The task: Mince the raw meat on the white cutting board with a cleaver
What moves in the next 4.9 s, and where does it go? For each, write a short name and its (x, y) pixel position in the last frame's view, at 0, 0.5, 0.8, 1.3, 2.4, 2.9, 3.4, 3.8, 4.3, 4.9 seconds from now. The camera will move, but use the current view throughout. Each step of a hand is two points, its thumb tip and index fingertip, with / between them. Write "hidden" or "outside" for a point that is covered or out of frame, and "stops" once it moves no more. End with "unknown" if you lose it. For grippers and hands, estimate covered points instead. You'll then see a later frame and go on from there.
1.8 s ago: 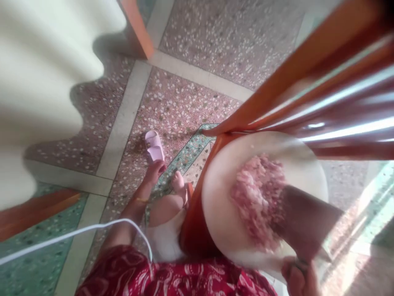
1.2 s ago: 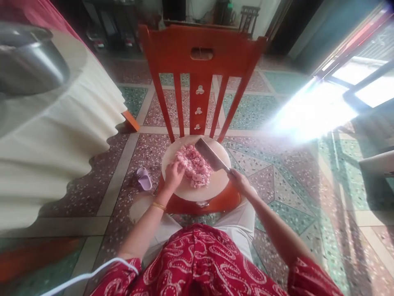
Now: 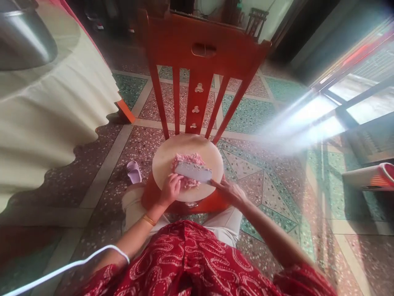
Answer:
steel cleaver: (195, 173) (210, 116) (195, 166) (192, 168) (203, 149) (202, 145) (207, 135) (204, 155) (203, 142) (197, 161)
left hand: (180, 181)/(183, 176) (184, 164)/(188, 158) (185, 180)/(191, 172) (182, 181)/(188, 176) (191, 180)/(191, 168) (181, 173)/(185, 169) (170, 170)/(173, 169) stops
right hand: (218, 185)/(211, 177) (222, 171)/(224, 152) (207, 183)/(205, 171) (203, 187)/(201, 175) (214, 178)/(212, 164) (213, 176)/(212, 162) (215, 175)/(216, 160) (214, 175)/(213, 162) (214, 173)/(213, 158) (208, 179)/(206, 165)

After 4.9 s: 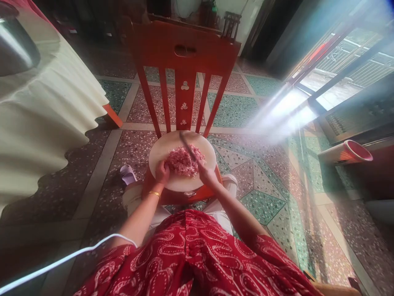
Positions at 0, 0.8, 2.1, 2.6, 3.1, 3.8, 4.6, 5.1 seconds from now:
steel cleaver: (190, 150) (190, 128) (187, 155) (193, 187) (189, 160) (213, 87) (182, 151) (188, 147)
left hand: (166, 164)/(168, 163) (165, 163)/(168, 162) (164, 164)/(167, 162) (163, 172)/(166, 170) (165, 165)/(166, 158) (168, 165)/(170, 161) stops
right hand: (201, 164)/(198, 153) (205, 162)/(203, 149) (201, 173)/(198, 164) (215, 189)/(214, 185) (208, 162)/(210, 163) (202, 157)/(203, 140) (197, 172)/(193, 162) (201, 167)/(198, 157)

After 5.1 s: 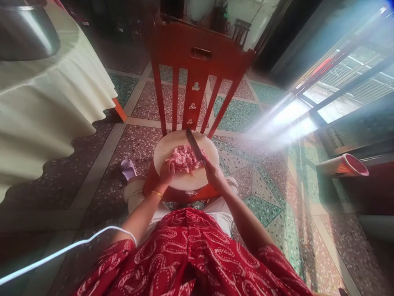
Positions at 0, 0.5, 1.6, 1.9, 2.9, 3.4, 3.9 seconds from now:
steel cleaver: (195, 146) (194, 142) (207, 119) (197, 150) (200, 139) (202, 136) (205, 131)
right hand: (206, 166)/(203, 156) (205, 164)/(202, 153) (210, 160)/(210, 148) (206, 168)/(203, 158) (210, 165)/(208, 154) (210, 160)/(208, 150) (212, 158)/(211, 147)

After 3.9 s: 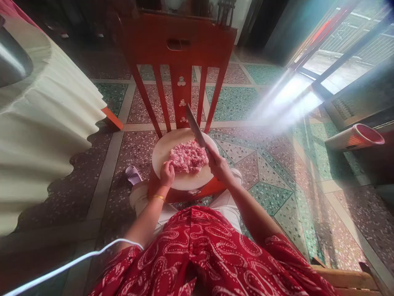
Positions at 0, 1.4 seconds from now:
steel cleaver: (196, 128) (218, 165)
right hand: (208, 155)/(205, 144) (221, 179)/(217, 181)

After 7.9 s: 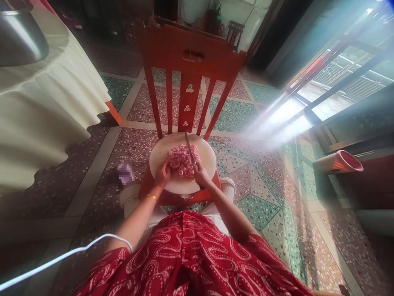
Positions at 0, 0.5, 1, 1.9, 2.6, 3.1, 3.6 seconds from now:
steel cleaver: (190, 150) (190, 153) (185, 158) (183, 157) (184, 161) (185, 165) (186, 164)
left hand: (168, 167)/(171, 164) (168, 167)/(171, 164) (168, 167)/(171, 164) (167, 167)/(170, 164) (167, 168)/(170, 165) (162, 135)/(161, 139) unknown
right hand: (194, 164)/(191, 162) (194, 158)/(193, 156) (189, 167)/(187, 170) (187, 168)/(185, 172) (188, 175)/(189, 181) (191, 178)/(191, 187) (194, 176)/(192, 182)

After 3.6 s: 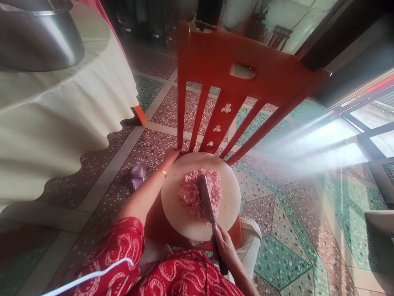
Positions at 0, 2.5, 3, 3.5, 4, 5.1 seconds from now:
steel cleaver: (206, 200) (221, 191) (207, 191) (206, 189) (209, 197) (228, 191)
right hand: (215, 225)/(209, 228) (230, 233)/(227, 213) (215, 218)/(215, 200) (216, 215)/(215, 198) (217, 217)/(217, 198) (232, 224)/(231, 207)

